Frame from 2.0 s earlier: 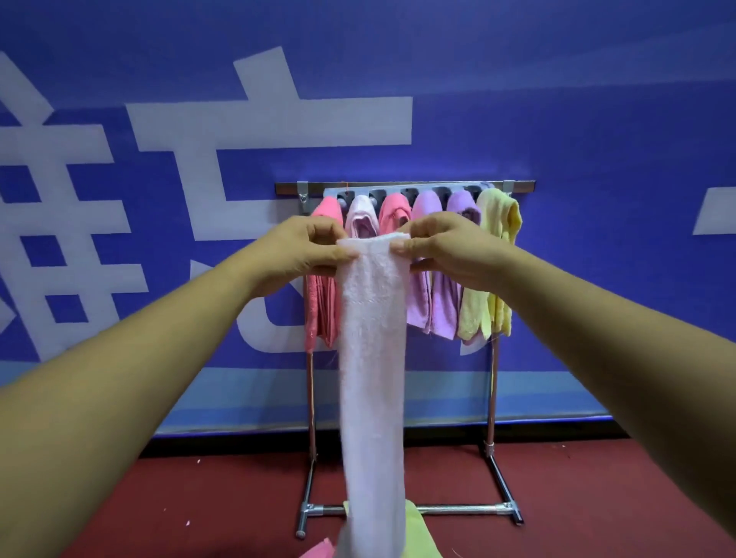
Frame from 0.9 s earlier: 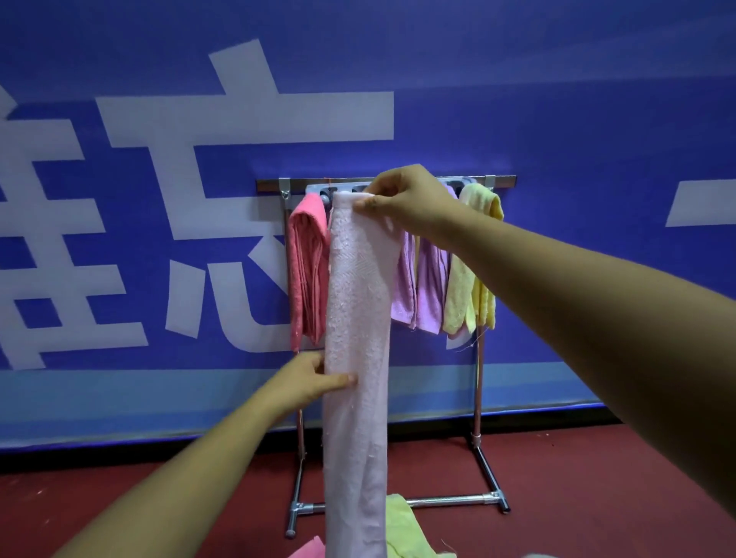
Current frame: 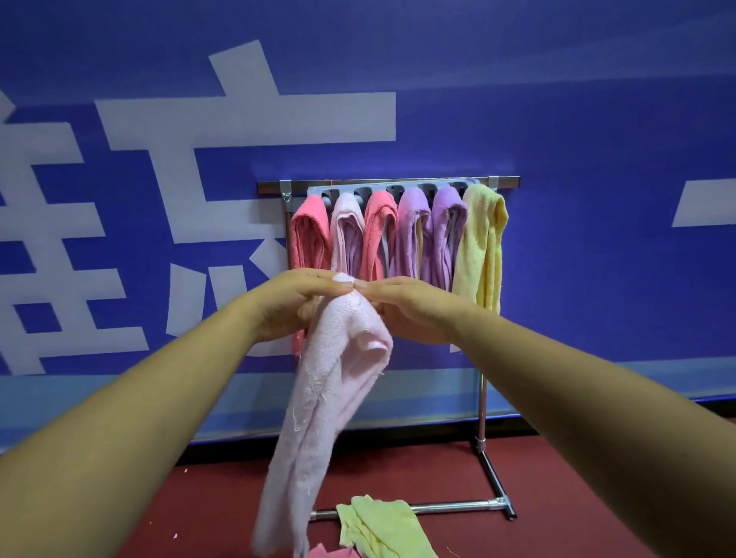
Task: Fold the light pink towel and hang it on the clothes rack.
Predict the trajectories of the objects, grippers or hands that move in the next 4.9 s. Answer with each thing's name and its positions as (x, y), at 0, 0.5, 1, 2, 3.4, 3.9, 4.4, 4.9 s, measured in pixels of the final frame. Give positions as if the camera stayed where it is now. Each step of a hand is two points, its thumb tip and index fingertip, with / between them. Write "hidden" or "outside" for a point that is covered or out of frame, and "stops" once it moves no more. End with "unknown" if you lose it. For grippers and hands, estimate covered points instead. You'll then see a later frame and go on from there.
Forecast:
light pink towel: (331, 368) (346, 304) (344, 277) (328, 232) (337, 253) (340, 257) (345, 304) (345, 304)
left hand: (351, 292)/(363, 294) (331, 285)/(333, 296) (340, 272)/(340, 281) (338, 192)/(335, 190) (341, 235)/(335, 212) (337, 255)/(328, 235) (324, 374)/(319, 363) (325, 494)/(324, 492)
right hand: (349, 291)/(343, 315) (373, 283)/(382, 286) (360, 261)/(367, 269) (369, 185)/(368, 189) (359, 234)/(354, 233) (373, 250)/(373, 232) (381, 380)/(390, 368) (382, 489)/(390, 484)

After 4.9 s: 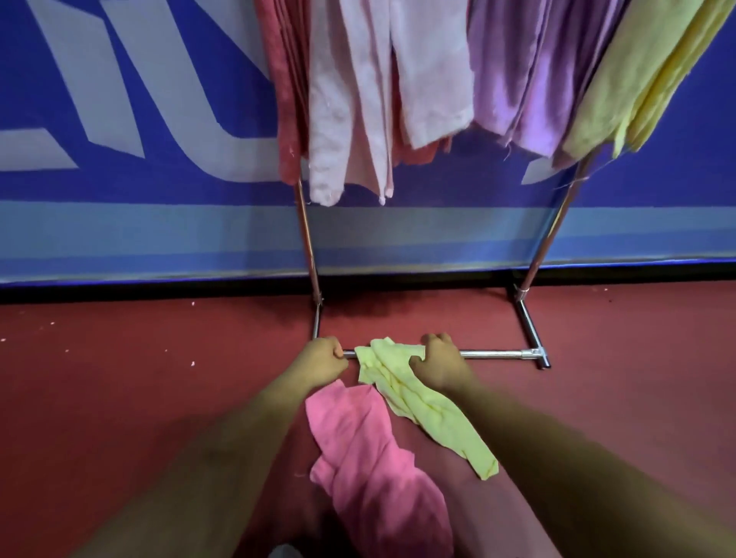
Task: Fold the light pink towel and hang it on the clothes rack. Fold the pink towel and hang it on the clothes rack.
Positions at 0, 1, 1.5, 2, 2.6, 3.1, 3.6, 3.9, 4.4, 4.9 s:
pink towel: (377, 472) (376, 449) (388, 471) hidden hidden hidden hidden hidden hidden hidden
left hand: (342, 363)/(341, 361) (352, 421)/(348, 411) (356, 303)/(352, 307) (369, 334)/(364, 312) (391, 348)/(402, 337) (416, 349)/(410, 343) (386, 340)/(391, 311) (371, 305)/(383, 289) (387, 357)/(382, 358) (332, 328)/(344, 324)
right hand: (414, 361)/(424, 352) (366, 419)/(370, 421) (407, 316)/(422, 326) (419, 375)/(419, 373) (416, 345)/(422, 351) (448, 315)/(459, 335) (474, 294)/(498, 318) (461, 312)/(482, 323) (439, 303)/(449, 312) (505, 258)/(489, 270)

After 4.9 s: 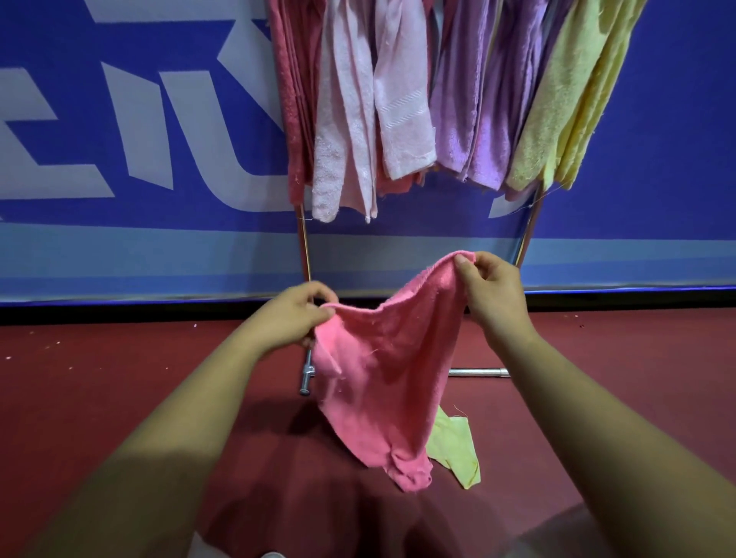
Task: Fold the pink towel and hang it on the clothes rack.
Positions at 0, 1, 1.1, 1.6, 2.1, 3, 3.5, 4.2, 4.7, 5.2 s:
pink towel: (389, 374) (381, 393) (382, 392) (387, 371) (416, 334) (437, 306) (481, 306) (407, 294) (430, 300) (440, 293)
left hand: (328, 312)/(337, 308) (368, 300)/(359, 312) (363, 306)/(352, 316) (338, 295)/(326, 299) (325, 140)/(326, 142) outside outside outside outside outside
right hand: (459, 257)/(449, 267) (383, 320)/(387, 324) (393, 314)/(396, 317) (430, 289)/(433, 293) (467, 116)/(494, 125) outside outside outside outside outside

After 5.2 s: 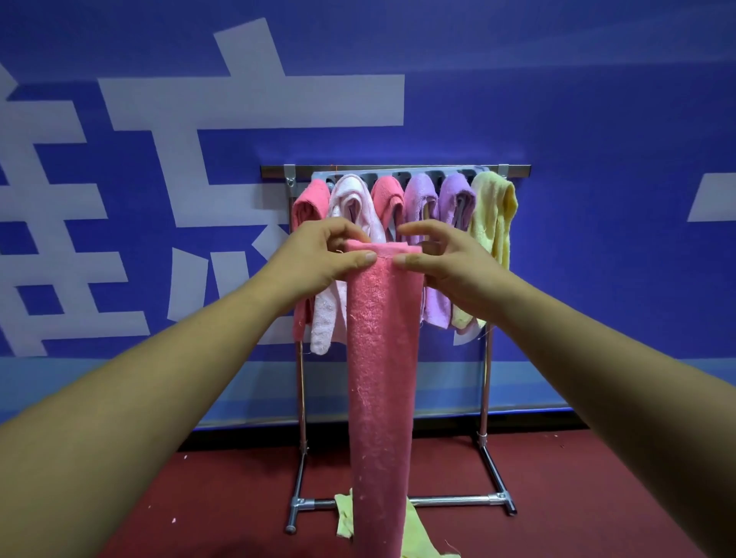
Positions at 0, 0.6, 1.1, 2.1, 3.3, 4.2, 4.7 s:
pink towel: (382, 403) (401, 392) (377, 370) (431, 302) (416, 224) (420, 244) (419, 247)
left hand: (375, 257)/(372, 244) (384, 395)/(387, 383) (365, 347)/(375, 331) (416, 261)/(431, 261) (412, 171)/(412, 166) (416, 194)/(415, 185) (397, 212)/(407, 189)
right hand: (396, 263)/(396, 245) (409, 219)/(405, 219) (476, 292)/(490, 301) (445, 269)/(433, 284) (431, 164)/(432, 171) (436, 200)/(439, 200) (444, 209)/(437, 201)

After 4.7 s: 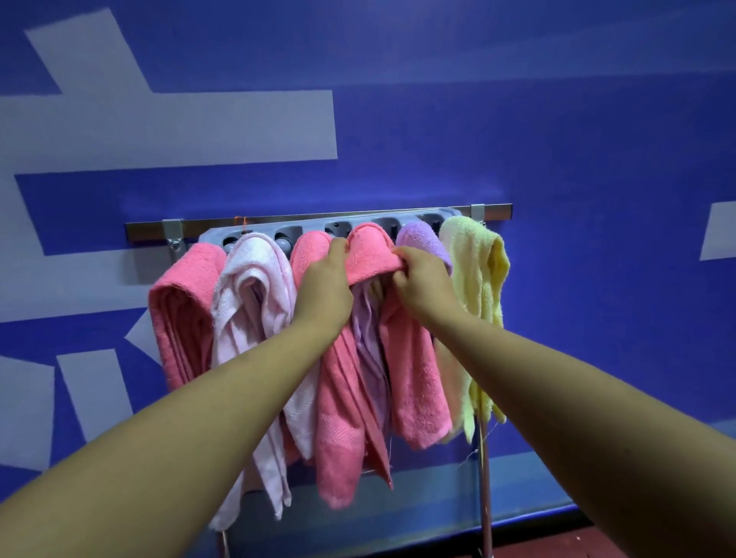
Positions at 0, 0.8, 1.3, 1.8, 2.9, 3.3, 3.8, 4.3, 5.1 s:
light pink towel: (255, 322) (255, 322) (255, 322) (255, 322) (214, 379) (211, 476) outside (65, 531) (217, 417)
pink towel: (362, 362) (371, 357) (373, 361) (341, 410) stops
left hand: (331, 285)/(346, 248) (342, 315)/(349, 261) (367, 334)/(353, 280) (299, 311)/(305, 307) (250, 269)/(257, 252) (218, 290)/(251, 303) (175, 290)/(232, 302) (168, 390)/(226, 398) (206, 359)/(240, 369)
right hand: (404, 274)/(392, 263) (394, 296)/(388, 280) (397, 323)/(392, 292) (397, 285)/(392, 254) (265, 226)/(275, 243) (281, 231)/(281, 255) (219, 301)/(200, 323) (216, 353)/(190, 394) (293, 326)/(313, 334)

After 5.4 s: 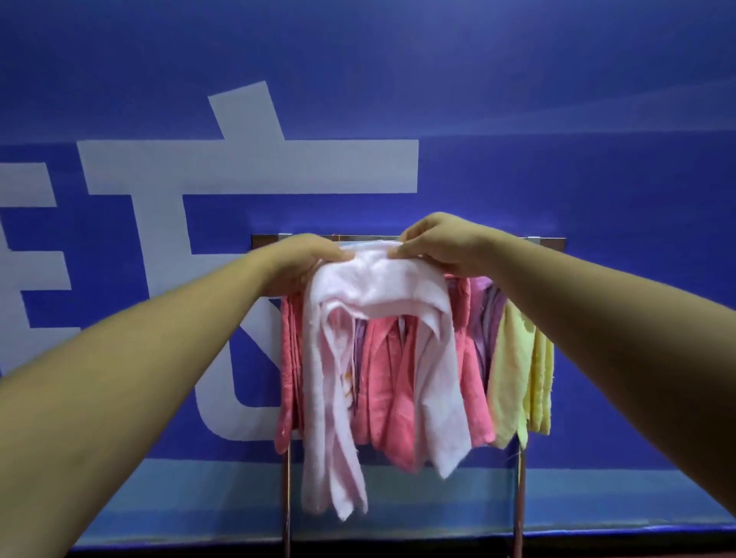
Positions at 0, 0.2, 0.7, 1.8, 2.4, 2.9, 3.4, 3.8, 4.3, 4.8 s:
light pink towel: (370, 290) (358, 264) (342, 311) (344, 347) (351, 347) (347, 343) (347, 340) (351, 338) (353, 361) (353, 361)
left hand: (352, 262)/(363, 276) (349, 232)/(356, 248) (337, 247)/(343, 251) (354, 272)/(344, 266) (344, 321)/(339, 282) (332, 332)/(330, 301) (333, 348)/(326, 325) (343, 393)/(343, 378) (325, 513)/(324, 486) outside
right hand: (388, 260)/(396, 265) (377, 238)/(379, 242) (365, 238)/(365, 240) (361, 306)/(361, 283) (374, 328)/(365, 305) (372, 337)/(364, 332) (360, 345)/(362, 339) (359, 395)/(357, 372) (374, 535)/(378, 517) outside

